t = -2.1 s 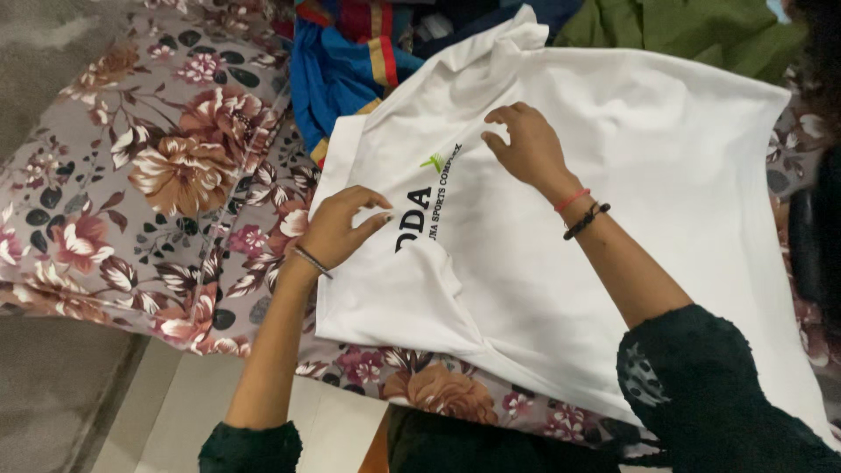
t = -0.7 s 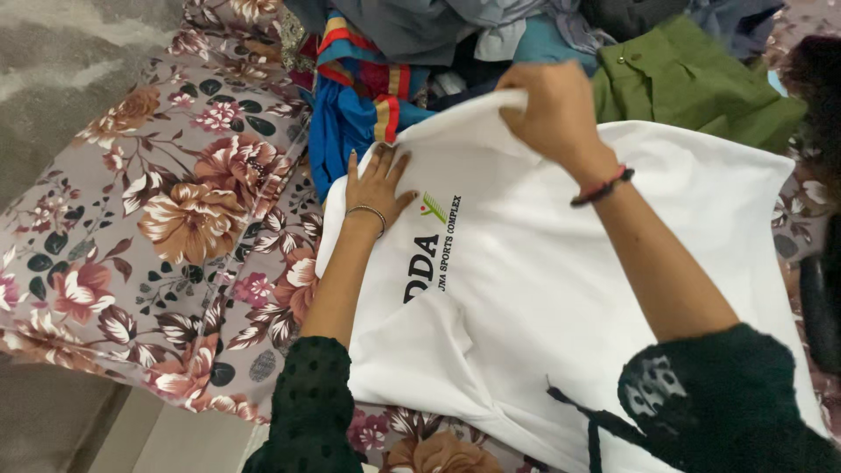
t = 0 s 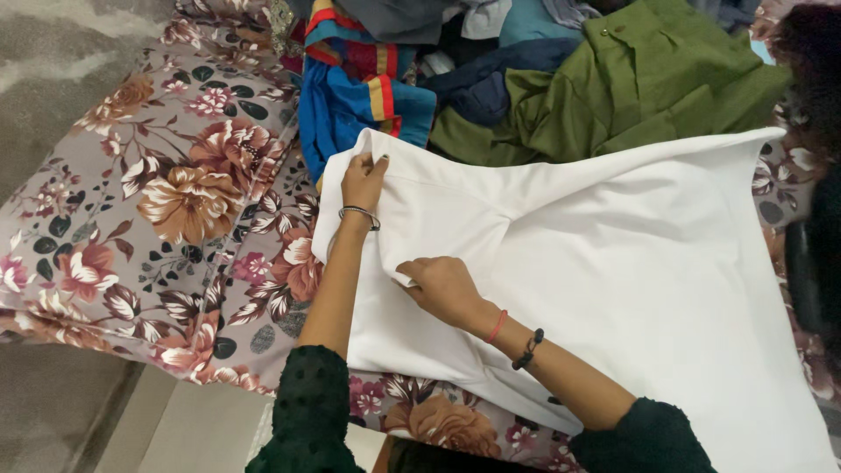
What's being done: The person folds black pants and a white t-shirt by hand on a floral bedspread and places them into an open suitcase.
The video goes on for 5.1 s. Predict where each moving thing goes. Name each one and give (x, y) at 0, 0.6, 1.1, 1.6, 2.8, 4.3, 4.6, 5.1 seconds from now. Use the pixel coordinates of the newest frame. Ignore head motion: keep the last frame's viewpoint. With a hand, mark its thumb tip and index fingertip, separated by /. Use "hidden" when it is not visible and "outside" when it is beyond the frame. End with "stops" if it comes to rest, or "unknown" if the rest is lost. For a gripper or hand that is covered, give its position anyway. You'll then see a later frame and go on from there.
white t-shirt with black lettering: (559, 282) (559, 287) (556, 288) (530, 286) (515, 290) (520, 291) (512, 291) (512, 291)
left hand: (385, 157)/(377, 157) (386, 180)/(375, 138) (442, 206)/(443, 189) (479, 248)/(496, 228) (567, 247)/(572, 226) (595, 213)/(593, 174) (604, 208)/(580, 191) (631, 220)/(645, 209)
right hand: (404, 281)/(400, 270) (385, 293)/(382, 282) (489, 259)/(486, 249) (573, 209)/(560, 202) (776, 256)/(809, 246) (734, 211)/(721, 183) (714, 201)/(706, 195) (709, 218)/(726, 185)

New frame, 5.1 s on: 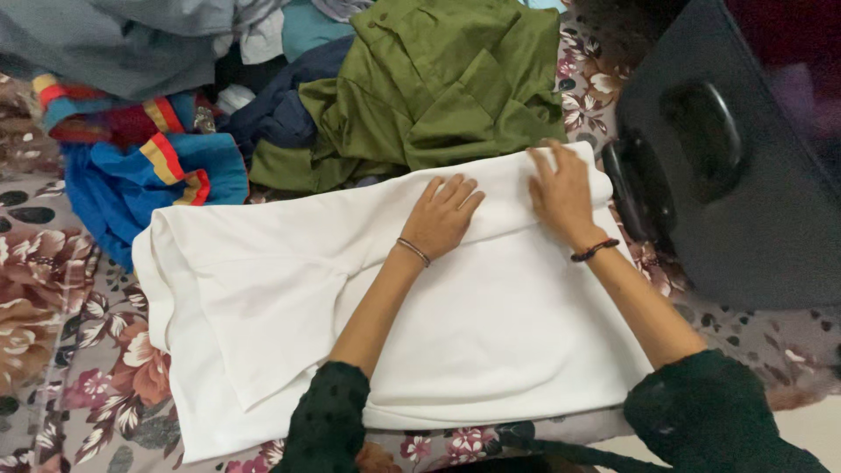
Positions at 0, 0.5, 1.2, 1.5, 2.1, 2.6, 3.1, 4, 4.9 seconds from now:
white t-shirt with black lettering: (392, 302) (392, 299) (411, 298) (415, 305) (401, 319) (401, 314) (394, 311) (400, 298) (396, 308)
left hand: (464, 204)/(472, 190) (475, 212)/(474, 168) (254, 317)/(234, 306) (228, 367)/(200, 339) (193, 312)/(218, 308) (206, 307)/(195, 319) (210, 338)/(234, 284) (190, 229)/(184, 240) (243, 262)/(216, 226)
right hand: (532, 181)/(532, 148) (562, 217)/(573, 188) (401, 310)/(375, 302) (318, 355)/(274, 354) (276, 296)/(264, 293) (304, 274)/(295, 235) (309, 314)/(255, 291) (278, 215)/(292, 192) (299, 269)/(286, 228)

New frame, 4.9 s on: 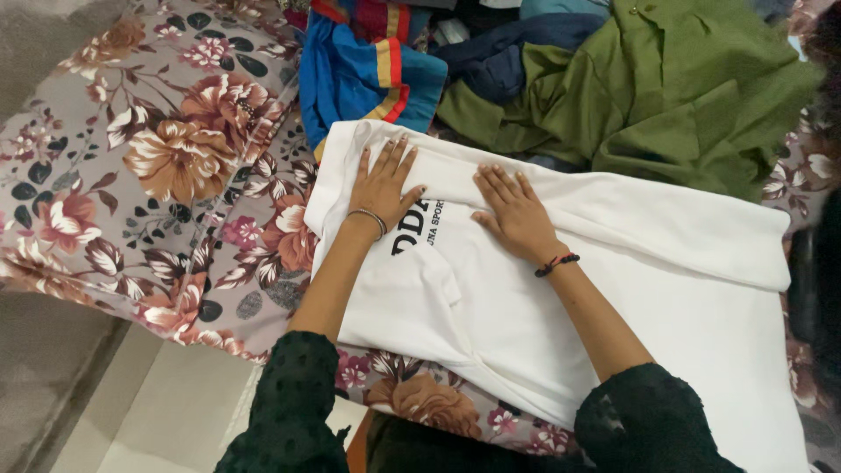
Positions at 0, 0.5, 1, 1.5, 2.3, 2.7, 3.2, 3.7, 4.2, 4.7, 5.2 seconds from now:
white t-shirt with black lettering: (545, 289) (546, 281) (549, 257) (545, 245) stops
left hand: (423, 188)/(414, 147) (367, 241)/(365, 243) (345, 228)/(341, 254) (351, 229)/(340, 227) (356, 225)/(357, 197) (356, 224)/(360, 184) (351, 219)/(352, 184) (352, 222)/(354, 186) (376, 232)/(390, 218) (357, 201)/(387, 214) (372, 224)/(379, 201)
right hand: (473, 215)/(477, 173) (427, 263)/(438, 247) (444, 135)/(447, 130) (448, 123)/(458, 122) (485, 132)/(481, 136) (461, 140)/(466, 137) (419, 153)/(430, 135) (426, 144)/(436, 136) (450, 148)/(461, 139) (415, 258)/(401, 244) (412, 265)/(395, 249)

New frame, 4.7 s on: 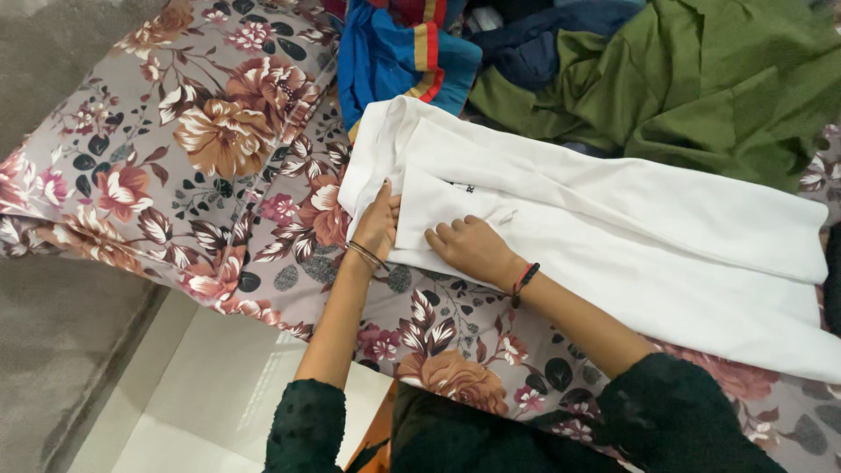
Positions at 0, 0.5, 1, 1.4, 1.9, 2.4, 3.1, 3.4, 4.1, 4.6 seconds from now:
left hand: (388, 188)/(417, 202) (402, 211)/(411, 188) (397, 229)/(403, 210) (375, 256)/(389, 212) (398, 203)/(392, 190) (407, 240)/(387, 221) (398, 244)/(386, 242) (391, 224)/(380, 229) (404, 219)/(390, 198) (411, 178)/(389, 166)
right hand: (445, 245)/(432, 231) (442, 251)/(426, 235) (479, 267)/(464, 258) (474, 283)/(457, 275) (473, 230)/(472, 213) (481, 232)/(486, 197) (486, 235)/(489, 207) (481, 239)/(486, 209) (481, 236)/(496, 223) (486, 205)/(502, 191)

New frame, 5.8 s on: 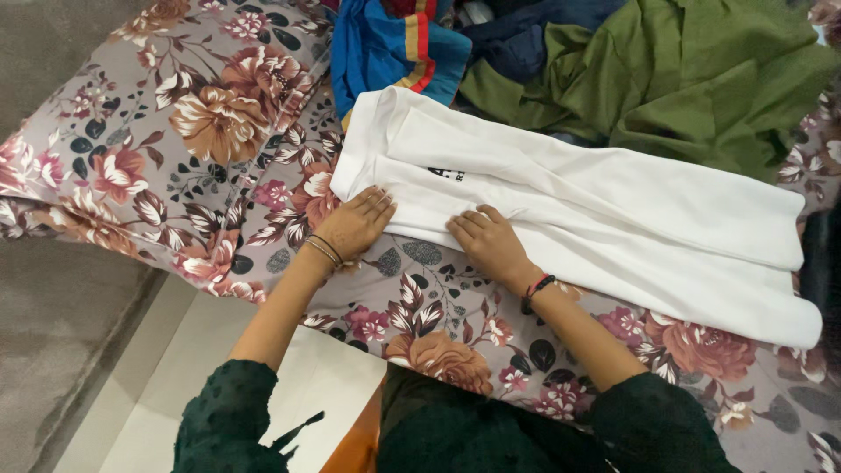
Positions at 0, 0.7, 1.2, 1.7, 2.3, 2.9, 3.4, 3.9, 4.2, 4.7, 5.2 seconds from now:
white t-shirt with black lettering: (562, 217) (570, 203) (570, 198) (571, 193) (566, 191) (568, 195) (574, 195) (561, 204) (550, 199) stops
left hand: (376, 226)/(391, 203) (442, 210)/(442, 177) (534, 183)/(526, 180) (527, 178)/(536, 173) (542, 183)/(545, 170) (575, 234)/(592, 200) (533, 260)/(556, 220) (380, 191)/(371, 181) (384, 166)/(373, 164) (382, 164)/(388, 151) (423, 202)/(432, 179)
right hand: (464, 237)/(450, 223) (554, 229)/(552, 198) (663, 247)/(663, 234) (750, 261)/(746, 250) (806, 262)/(818, 236) (720, 252)/(736, 226) (605, 261)/(619, 220) (492, 236)/(478, 216) (471, 218)/(462, 207) (473, 201)/(479, 175) (485, 207)/(488, 182)

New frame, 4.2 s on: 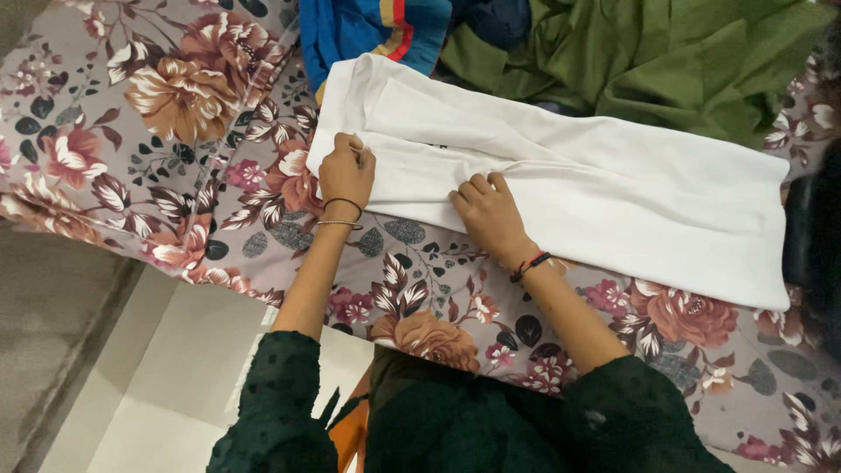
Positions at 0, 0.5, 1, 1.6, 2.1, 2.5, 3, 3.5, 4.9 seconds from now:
white t-shirt with black lettering: (545, 184) (550, 186) (549, 185) (561, 177) (543, 186) (543, 207) (502, 204) (514, 205) (528, 198)
left hand: (370, 150)/(358, 149) (368, 149)/(373, 134) (412, 190)/(421, 165) (383, 192)/(424, 169) (356, 217)/(400, 185) (347, 246)/(395, 204) (401, 112)/(402, 101) (408, 96)/(391, 91) (640, 225)/(659, 197)
right hand: (463, 206)/(454, 193) (465, 188)/(471, 160) (478, 194)/(481, 168) (552, 259)/(554, 215) (559, 260)/(546, 234) (540, 288)/(540, 255) (753, 169)/(766, 156) (755, 171)/(759, 173) (757, 207)/(784, 197)

